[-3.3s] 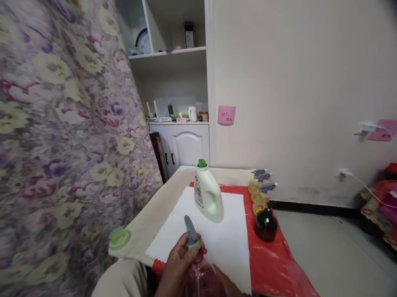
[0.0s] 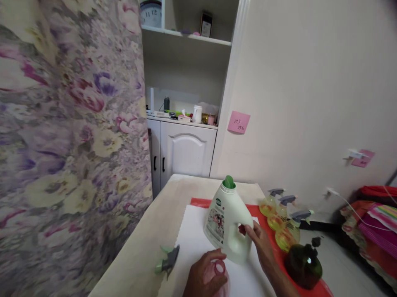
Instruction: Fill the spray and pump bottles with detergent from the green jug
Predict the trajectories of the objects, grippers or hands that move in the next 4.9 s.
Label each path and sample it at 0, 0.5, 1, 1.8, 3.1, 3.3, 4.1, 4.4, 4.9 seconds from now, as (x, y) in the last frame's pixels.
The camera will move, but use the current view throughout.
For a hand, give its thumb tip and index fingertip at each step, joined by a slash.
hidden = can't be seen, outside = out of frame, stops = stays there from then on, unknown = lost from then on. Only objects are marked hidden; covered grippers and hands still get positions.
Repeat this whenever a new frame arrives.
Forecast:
pale green detergent jug: (228, 222) (227, 221) (246, 223) hidden (269, 291) (268, 291) (270, 289) stops
translucent pink spray bottle: (216, 281) (215, 275) (216, 283) outside outside stops
left hand: (225, 277)/(225, 259) (224, 276)/(227, 264) (220, 272)/(225, 262) (207, 276)/(209, 267) (211, 285)/(213, 274) (210, 284)/(212, 274) (210, 286)/(213, 273) stops
right hand: (244, 226)/(242, 227) (243, 217)/(246, 237) (265, 213)/(273, 240) unknown

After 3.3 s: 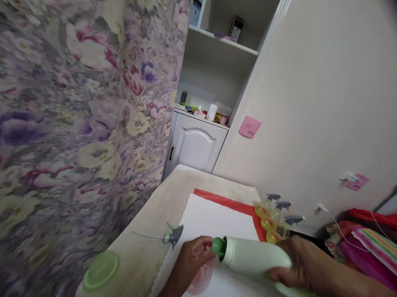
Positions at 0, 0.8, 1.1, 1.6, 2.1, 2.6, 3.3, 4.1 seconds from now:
right hand: (274, 274)/(280, 272) (273, 274)/(282, 270) (273, 272)/(283, 268) (273, 273)/(283, 267) (272, 273)/(282, 265) stops

